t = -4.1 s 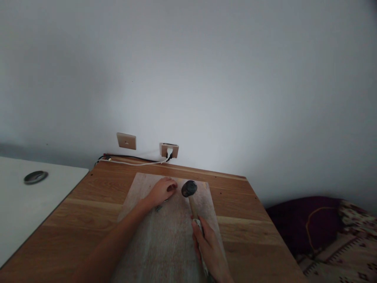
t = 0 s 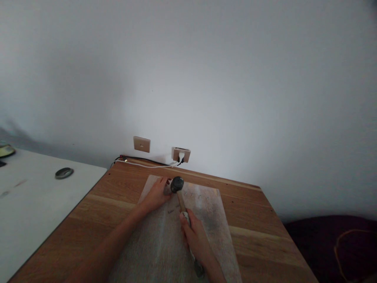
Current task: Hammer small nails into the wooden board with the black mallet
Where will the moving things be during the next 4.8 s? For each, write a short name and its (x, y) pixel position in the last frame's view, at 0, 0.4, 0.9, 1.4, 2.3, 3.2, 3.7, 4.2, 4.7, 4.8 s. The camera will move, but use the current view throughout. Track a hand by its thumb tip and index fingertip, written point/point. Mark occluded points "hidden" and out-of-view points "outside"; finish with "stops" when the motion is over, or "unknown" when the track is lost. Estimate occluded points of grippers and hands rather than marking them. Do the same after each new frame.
black mallet with white grip: (190, 206) (195, 205) (195, 207) (184, 205) (194, 205) (180, 207) (169, 205) (213, 235) (215, 240) (215, 240)
left hand: (169, 194)/(172, 182) (178, 210)/(180, 206) (166, 190)/(170, 189) (166, 191)/(170, 188) (176, 223)/(176, 226) (160, 190)/(164, 190) (157, 193)/(162, 175) (157, 188)/(161, 180) (152, 190)/(152, 184) (154, 192)/(155, 184)

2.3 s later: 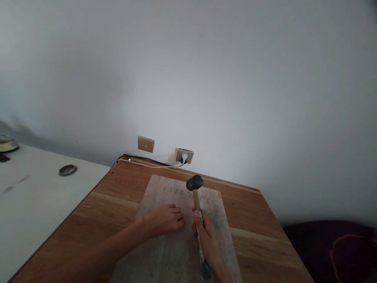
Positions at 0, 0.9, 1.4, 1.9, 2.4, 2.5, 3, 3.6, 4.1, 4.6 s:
black mallet with white grip: (197, 205) (183, 207) (173, 204) (215, 235) (213, 241) stops
pale wooden board: (178, 235) (178, 235) (178, 235) (178, 235) (178, 235) (178, 235) (215, 242) (243, 240) (198, 232) (186, 229)
left hand: (179, 222)/(179, 225) (163, 189)/(167, 189) (160, 192)/(165, 175) (160, 187)/(164, 179) (155, 189)/(155, 183) (157, 191)/(158, 183) (186, 203)/(189, 194) (220, 251)/(224, 242) (166, 227)/(170, 223) (169, 188)/(172, 186)
right hand: (195, 212)/(192, 215) (180, 214)/(177, 216) (170, 211)/(169, 218) (203, 242)/(199, 242) (205, 245)/(201, 255) (213, 251)/(208, 249) (261, 279)/(255, 264) outside/(297, 267) (261, 280)/(255, 264) (219, 195)/(217, 196)

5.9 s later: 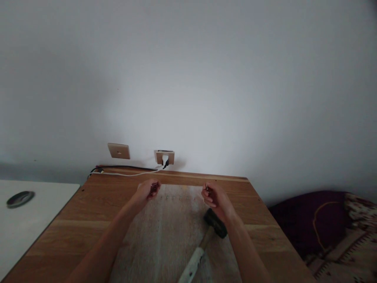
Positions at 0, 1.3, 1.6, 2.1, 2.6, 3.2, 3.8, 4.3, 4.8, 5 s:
pale wooden board: (177, 236) (177, 236) (177, 236) (177, 236) (177, 236) (177, 238) (124, 235) (117, 233) (129, 236) (151, 237)
left hand: (158, 181)/(159, 188) (174, 197)/(174, 200) (170, 184)/(169, 190) (169, 198)/(173, 197) (178, 223)/(180, 224) (141, 282)/(161, 260) (74, 267)/(85, 251) (40, 280)/(66, 255) (76, 272)/(88, 252) (100, 278)/(110, 257)
right hand: (204, 182)/(201, 192) (198, 180)/(197, 192) (180, 195)/(184, 201) (166, 200)/(163, 198) (193, 205)/(189, 200) (229, 258)/(227, 242) (177, 251)/(179, 229) (167, 253)/(167, 237) (180, 249)/(180, 241) (207, 251)/(207, 242)

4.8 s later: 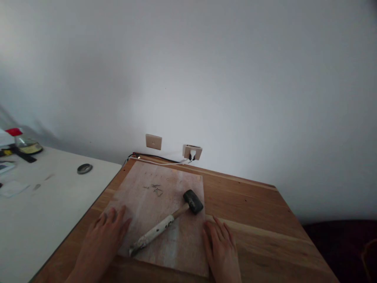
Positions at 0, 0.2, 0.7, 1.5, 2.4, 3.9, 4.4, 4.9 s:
black mallet with white grip: (174, 215) (174, 215) (245, 245) (153, 196) (152, 194) (178, 193) (189, 194) (187, 194)
pale wooden board: (160, 212) (178, 218) (200, 229) stops
left hand: (124, 228)/(130, 216) (140, 237)/(145, 224) (215, 278)/(214, 255) (131, 222)/(129, 230) (145, 219)/(145, 218) (162, 212)/(161, 207) (168, 212)/(168, 205) (167, 211)/(166, 206)
right hand: (205, 233)/(203, 227) (231, 242)/(229, 235) (263, 271)/(258, 257) (187, 213)/(181, 210) (183, 189)/(179, 188) (189, 190)/(185, 190) (196, 194)/(193, 186) (197, 193)/(193, 194)

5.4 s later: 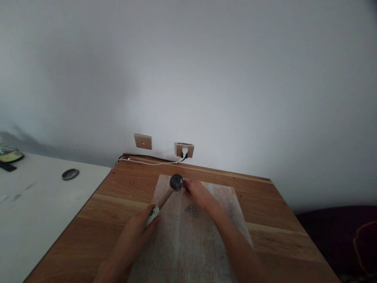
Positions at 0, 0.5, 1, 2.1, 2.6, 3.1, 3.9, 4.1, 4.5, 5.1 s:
black mallet with white grip: (163, 201) (174, 199) (169, 200) (176, 198) (179, 199) (187, 202) (183, 198) (185, 199) (184, 200) (193, 200)
left hand: (156, 216)/(157, 209) (167, 214)/(167, 209) (164, 214)/(164, 208) (172, 213)/(172, 208) (175, 214)/(175, 208) (181, 216)/(180, 211) (179, 212)/(175, 205) (180, 214)/(178, 206) (180, 215)/(178, 206) (190, 213)/(189, 208)
right hand: (189, 190)/(183, 190) (196, 197)/(192, 191) (199, 202)/(190, 198) (203, 219)/(198, 220) (201, 193)/(197, 193) (207, 199)/(204, 191) (212, 196)/(205, 193) (209, 195)/(202, 193) (208, 194)/(201, 192) (210, 220)/(203, 219)

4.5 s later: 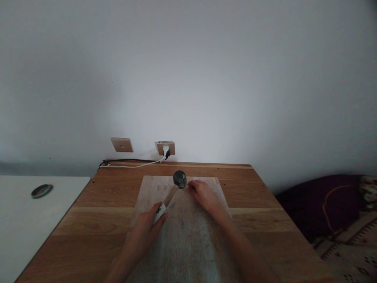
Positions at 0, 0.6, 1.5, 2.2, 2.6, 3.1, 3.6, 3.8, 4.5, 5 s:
black mallet with white grip: (168, 198) (177, 196) (176, 196) (186, 195) (172, 191) (165, 192) (180, 197) (181, 197) (192, 204) (192, 220)
left hand: (164, 213)/(163, 206) (173, 210)/(173, 205) (172, 211)/(172, 205) (180, 210)/(180, 204) (170, 207)/(168, 200) (164, 208)/(162, 203) (177, 212)/(176, 205) (178, 213)/(178, 206) (183, 222)/(187, 208) (150, 233)/(153, 218)
right hand: (192, 189)/(186, 188) (195, 213)/(188, 213) (201, 191)/(196, 190) (201, 190)/(199, 180) (191, 206)/(184, 203) (192, 196)/(187, 196) (208, 190)/(204, 188) (208, 190)/(204, 189) (232, 203)/(232, 197) (230, 242)/(228, 228)

